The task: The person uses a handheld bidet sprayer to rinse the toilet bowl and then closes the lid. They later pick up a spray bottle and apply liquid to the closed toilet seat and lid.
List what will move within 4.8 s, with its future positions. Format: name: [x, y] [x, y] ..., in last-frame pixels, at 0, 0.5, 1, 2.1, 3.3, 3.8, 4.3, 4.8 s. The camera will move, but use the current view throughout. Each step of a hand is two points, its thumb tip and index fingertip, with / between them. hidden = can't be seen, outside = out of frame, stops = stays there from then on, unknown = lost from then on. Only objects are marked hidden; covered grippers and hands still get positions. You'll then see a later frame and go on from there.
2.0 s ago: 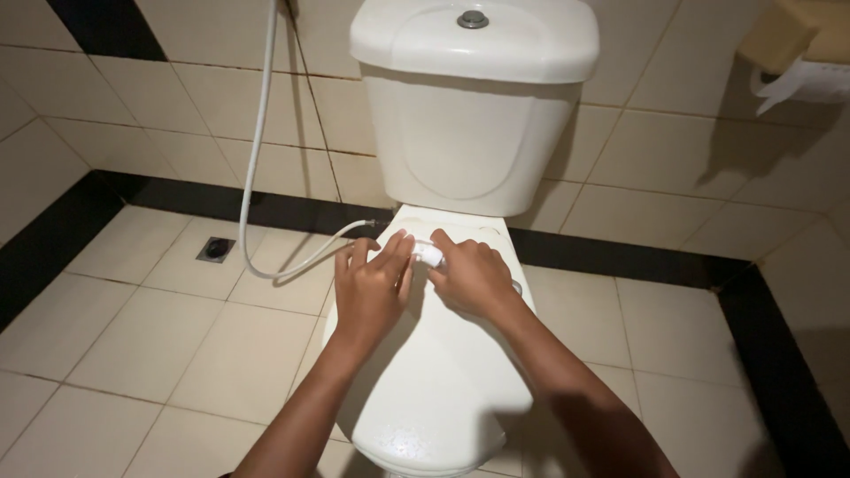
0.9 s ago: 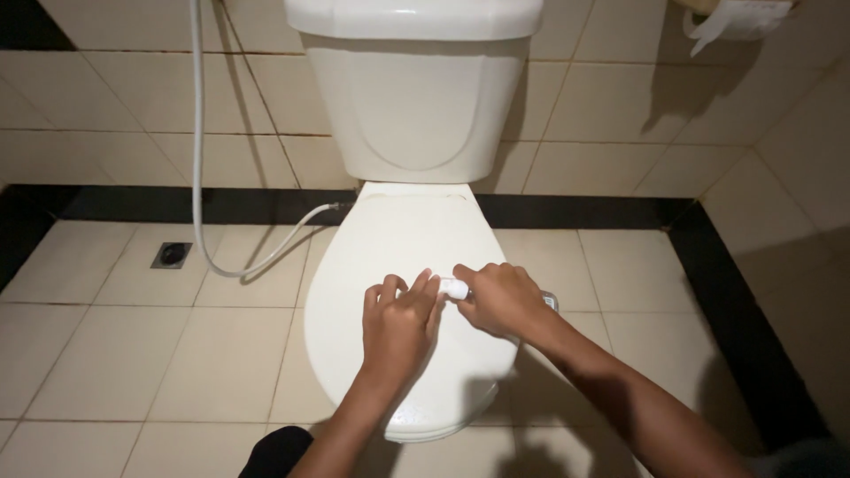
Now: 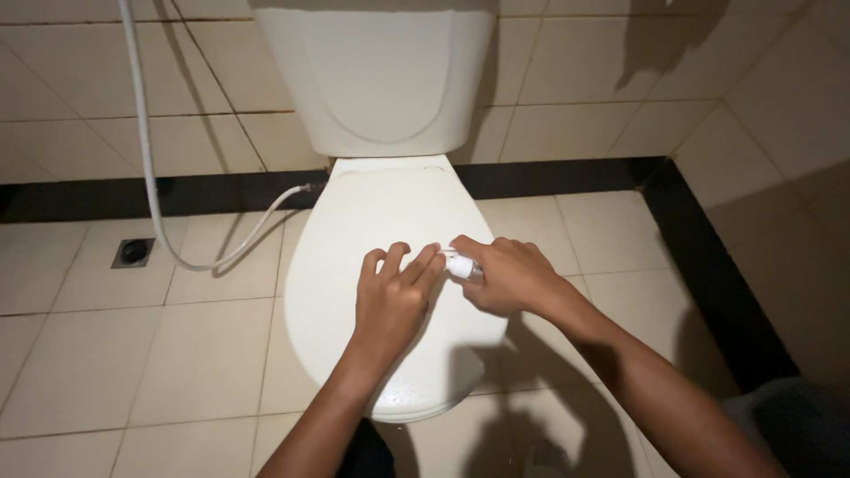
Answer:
clear spray bottle with white nozzle: [494, 279] [491, 286] [505, 293] [497, 319] [504, 328] [494, 334] [488, 352] [483, 364]
left hand: [430, 277]/[437, 256] [432, 280]/[438, 257] [446, 286]/[453, 268] [438, 317]/[445, 295] [441, 325]/[448, 304] [432, 327]/[436, 304] [417, 343]/[429, 328] [413, 358]/[430, 339]
right hand: [472, 288]/[456, 251] [462, 298]/[455, 246] [481, 301]/[473, 276] [452, 322]/[466, 309] [454, 327]/[474, 317] [470, 339]/[459, 298] [434, 351]/[458, 333] [437, 358]/[466, 344]

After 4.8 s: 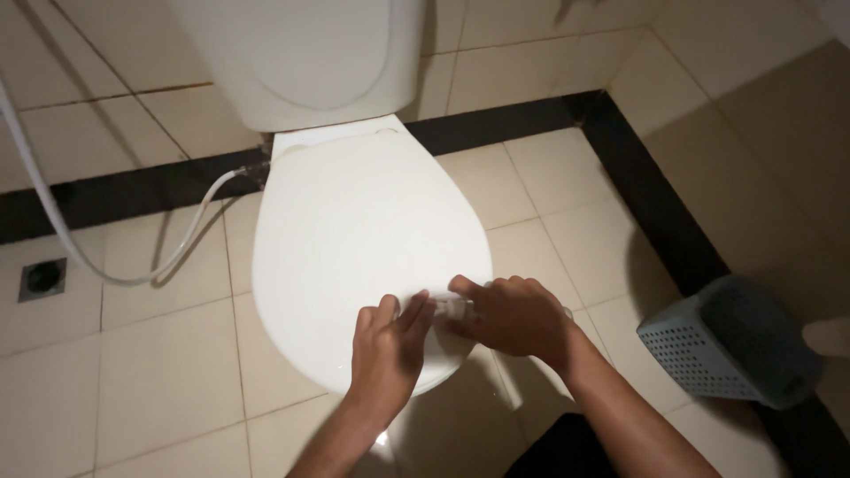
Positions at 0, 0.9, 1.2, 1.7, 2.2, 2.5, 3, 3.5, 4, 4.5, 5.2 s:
clear spray bottle with white nozzle: [489, 315] [516, 287] [512, 278] [513, 276] [471, 311] [449, 372] [435, 390] [431, 405] [437, 399] [435, 410] [434, 423]
left hand: [418, 324]/[432, 301] [445, 308]/[454, 281] [454, 302]/[454, 276] [455, 300]/[455, 273] [414, 337]/[411, 280] [392, 367]/[382, 324] [384, 380]/[352, 355] [385, 385]/[353, 360] [390, 379]/[361, 355] [384, 391]/[356, 368] [378, 410]/[352, 386]
right hand: [442, 319]/[466, 299] [476, 301]/[480, 275] [477, 297]/[484, 268] [481, 298]/[483, 263] [434, 323]/[414, 258] [429, 382]/[392, 304] [408, 402]/[374, 324] [402, 409]/[372, 330] [392, 400]/[381, 359] [396, 409]/[373, 345] [391, 422]/[368, 364]

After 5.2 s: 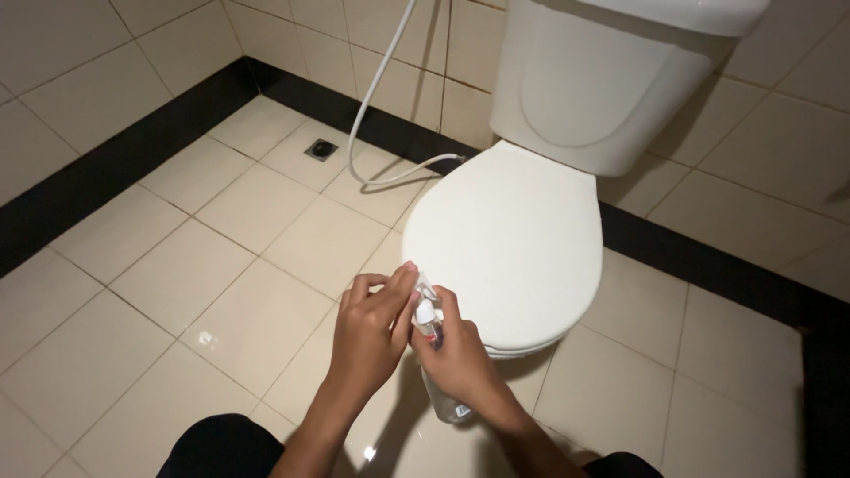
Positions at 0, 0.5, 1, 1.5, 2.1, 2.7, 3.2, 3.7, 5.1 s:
clear spray bottle with white nozzle: [437, 352] [455, 350] [475, 341] [491, 346] [505, 358] [495, 358] [489, 362] [470, 372] [396, 374]
left hand: [415, 300]/[414, 269] [433, 297]/[434, 265] [450, 293]/[453, 256] [465, 300]/[470, 259] [469, 312]/[485, 270] [470, 306]/[480, 273] [461, 312]/[473, 279] [441, 322]/[450, 290] [350, 342]/[359, 298]
right hand: [414, 329]/[432, 289] [431, 326]/[452, 286] [451, 315]/[477, 277] [467, 316]/[488, 289] [476, 322]/[494, 303] [465, 327]/[511, 277] [461, 331]/[482, 300] [442, 343]/[452, 323] [361, 359]/[376, 310]

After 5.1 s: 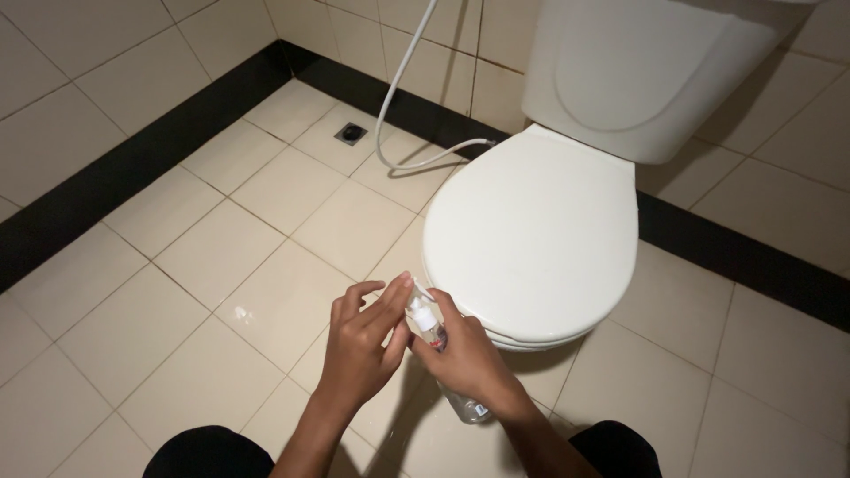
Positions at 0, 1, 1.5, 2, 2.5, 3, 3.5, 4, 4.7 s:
clear spray bottle with white nozzle: [445, 356] [461, 355] [482, 352] [509, 353] [526, 359] [528, 367] [543, 374] [535, 347] [494, 246]
left hand: [401, 322]/[412, 280] [423, 311]/[435, 273] [452, 303]/[466, 264] [485, 300]/[502, 264] [503, 305]/[525, 268] [502, 310]/[534, 273] [522, 316]/[558, 285] [514, 295]/[541, 262] [445, 213]/[448, 176]
right hand: [411, 339]/[424, 293] [434, 329]/[449, 315] [460, 321]/[480, 297] [487, 321]/[508, 293] [503, 318]/[517, 317] [506, 323]/[527, 329] [522, 327]/[534, 332] [514, 309]/[527, 316] [454, 230]/[475, 213]

